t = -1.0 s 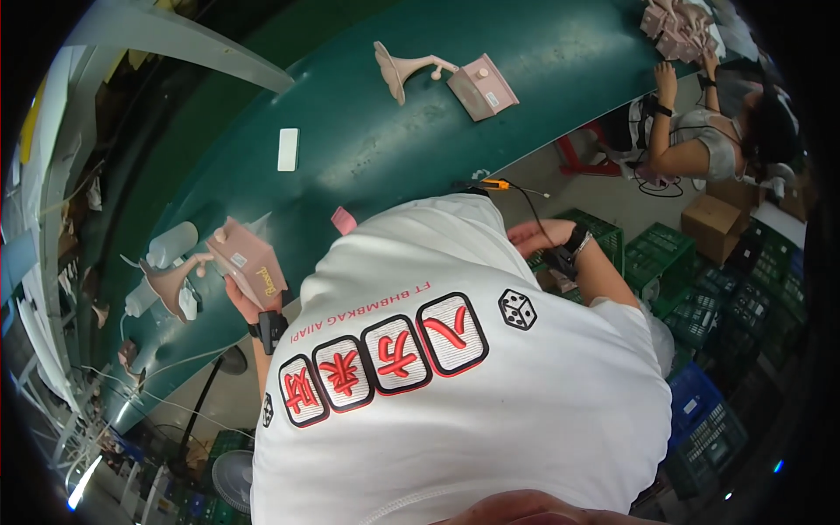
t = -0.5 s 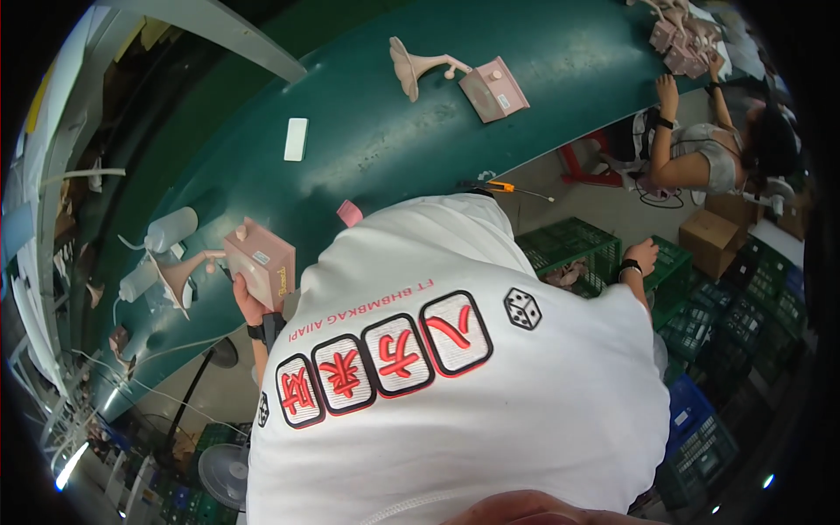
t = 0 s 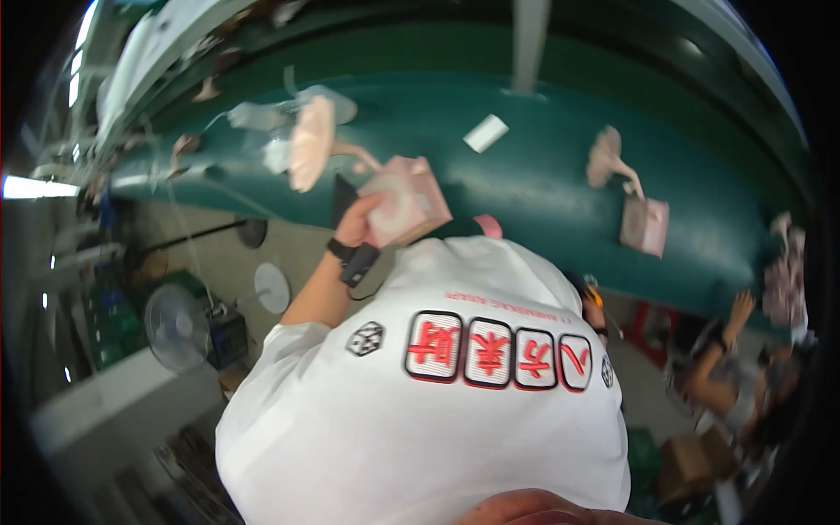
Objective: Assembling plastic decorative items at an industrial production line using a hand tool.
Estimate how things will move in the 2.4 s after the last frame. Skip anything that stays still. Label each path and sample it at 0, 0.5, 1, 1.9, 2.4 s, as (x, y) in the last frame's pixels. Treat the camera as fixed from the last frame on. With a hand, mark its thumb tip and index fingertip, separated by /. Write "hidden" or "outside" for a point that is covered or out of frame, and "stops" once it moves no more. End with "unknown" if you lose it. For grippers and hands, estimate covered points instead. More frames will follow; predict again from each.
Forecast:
pink gramophone-shaped music box: (402, 201) (262, 197) (177, 181) (316, 130) (498, 132)
orange air blow gun: (593, 294) (537, 288) (284, 212) (384, 278) (384, 278)
translucent plastic squeeze bottle: (335, 105) (335, 105) (335, 105) (481, 119) (526, 239)
left hand: (362, 196)/(377, 181) (238, 207)/(253, 187) (163, 184)/(175, 171) (292, 123)/(318, 115) (475, 102)/(514, 114)
right hand: (560, 281)/(554, 276) (531, 281)/(532, 277) (257, 218)/(270, 219) (384, 117)/(437, 102) (546, 244)/(566, 219)

